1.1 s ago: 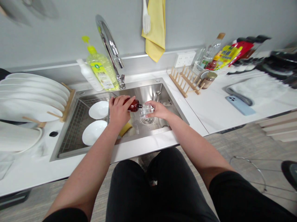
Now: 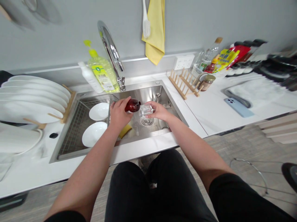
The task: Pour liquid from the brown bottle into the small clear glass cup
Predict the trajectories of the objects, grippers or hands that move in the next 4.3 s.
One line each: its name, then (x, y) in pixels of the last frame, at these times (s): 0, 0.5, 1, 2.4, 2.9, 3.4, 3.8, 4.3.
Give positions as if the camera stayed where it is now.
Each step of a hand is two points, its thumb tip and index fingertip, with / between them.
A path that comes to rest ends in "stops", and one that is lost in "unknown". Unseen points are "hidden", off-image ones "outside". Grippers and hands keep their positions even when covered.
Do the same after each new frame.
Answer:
brown bottle: (129, 106) (107, 128) (102, 163) (105, 161) stops
small clear square container: (146, 110) (148, 110) (158, 131) (158, 189) (166, 215) outside outside outside
white pump cap with tube: (40, 152) (40, 152) (40, 152) (31, 157) (20, 192) outside outside outside
left hand: (132, 112)/(130, 98) (122, 134)/(107, 120) (118, 167)/(102, 148) (34, 161)/(14, 168) outside unknown
right hand: (145, 118)/(145, 106) (147, 119)/(148, 105) (160, 143)/(159, 121) (158, 218)/(158, 168) outside/(164, 188) outside/(169, 220) outside outside

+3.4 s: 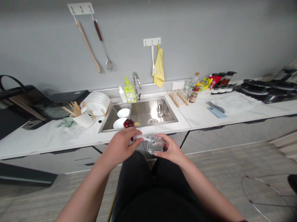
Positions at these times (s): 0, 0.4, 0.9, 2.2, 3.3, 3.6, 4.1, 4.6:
small clear square container: (155, 145) (152, 150) (151, 152) (149, 150) (153, 153) (154, 151) (177, 124) (186, 109)
white pump cap with tube: (139, 137) (147, 145) (146, 147) (146, 144) (152, 146) (153, 144) (178, 122) (188, 108)
left hand: (142, 139)/(142, 136) (152, 148)/(148, 148) (149, 153)/(155, 149) (145, 148)/(140, 129) (152, 150)/(151, 134) (157, 147)/(156, 134) (112, 136)/(109, 131) (112, 124)/(109, 123)
right hand: (154, 154)/(155, 138) (148, 161)/(149, 142) (148, 163)/(149, 143) (146, 161)/(147, 141) (154, 164)/(150, 141) (155, 160)/(152, 139) (174, 128)/(179, 120) (183, 108)/(190, 107)

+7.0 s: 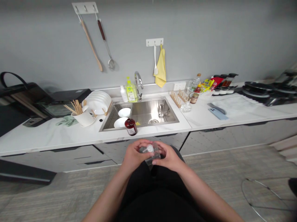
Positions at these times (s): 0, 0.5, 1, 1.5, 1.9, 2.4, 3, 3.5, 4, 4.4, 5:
small clear square container: (152, 154) (151, 152) (153, 151) (152, 154) (152, 154) (153, 153) (154, 153) (154, 150) (157, 142) (159, 137) (160, 134)
white pump cap with tube: (150, 148) (147, 148) (151, 146) (147, 149) (147, 149) (140, 142) (140, 143) (136, 144) (101, 142) (87, 131) (91, 127)
left hand: (155, 153)/(151, 144) (155, 155)/(149, 135) (151, 153)/(149, 137) (151, 156)/(147, 139) (150, 156)/(146, 139) (140, 144)/(136, 134) (141, 144)/(136, 134) (137, 145)/(133, 135) (100, 140)/(98, 140) (91, 132)/(87, 132) (96, 125)/(91, 123)
right hand: (151, 165)/(150, 144) (150, 164)/(150, 144) (152, 162)/(152, 142) (150, 167)/(149, 145) (150, 167)/(150, 145) (151, 163)/(152, 144) (152, 164)/(153, 145) (153, 159)/(154, 143) (154, 146)/(157, 136) (156, 141)/(160, 132) (158, 137)/(161, 129)

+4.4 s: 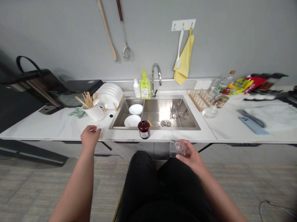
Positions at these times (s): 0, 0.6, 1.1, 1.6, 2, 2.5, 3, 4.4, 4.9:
brown bottle: (144, 129) (144, 129) (144, 129) (144, 127) (151, 109) (153, 104) stops
small clear square container: (177, 149) (179, 144) (177, 139) (176, 130) (170, 112) (164, 107) (163, 109) stops
white pump cap with tube: (97, 126) (101, 122) (105, 123) stops
left hand: (100, 129)/(97, 129) (106, 123)/(101, 119) (149, 137)/(139, 122) (150, 131)/(144, 123) (156, 116)/(152, 106) (156, 109)/(154, 100) (154, 110)/(155, 101) stops
right hand: (176, 155)/(179, 142) (178, 151)/(181, 139) (174, 145)/(179, 134) (174, 135)/(177, 125) (169, 116)/(171, 109) (163, 109)/(164, 105) (163, 112)/(164, 107) stops

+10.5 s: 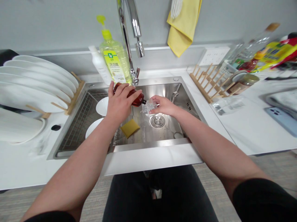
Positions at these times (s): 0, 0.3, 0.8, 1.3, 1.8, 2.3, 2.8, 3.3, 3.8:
brown bottle: (130, 95) (130, 95) (130, 94) (130, 94) (129, 94) (129, 99) (121, 112) (93, 153) (76, 184)
small clear square container: (149, 107) (149, 107) (150, 108) (149, 108) (149, 107) (149, 108) (157, 114) (186, 143) (202, 168)
left hand: (132, 103)/(143, 91) (133, 102)/(142, 91) (131, 101)/(141, 92) (132, 99)/(142, 92) (131, 100)/(141, 91) (132, 107)/(133, 91) (129, 116)/(118, 103) (94, 162)/(88, 138) (81, 200)/(72, 163)
right hand: (149, 114)/(150, 104) (149, 114)/(150, 103) (149, 113)/(150, 103) (149, 114)/(150, 104) (148, 113)/(149, 102) (148, 114)/(150, 103) (156, 122)/(159, 107) (187, 159)/(188, 133) (205, 188)/(204, 155)

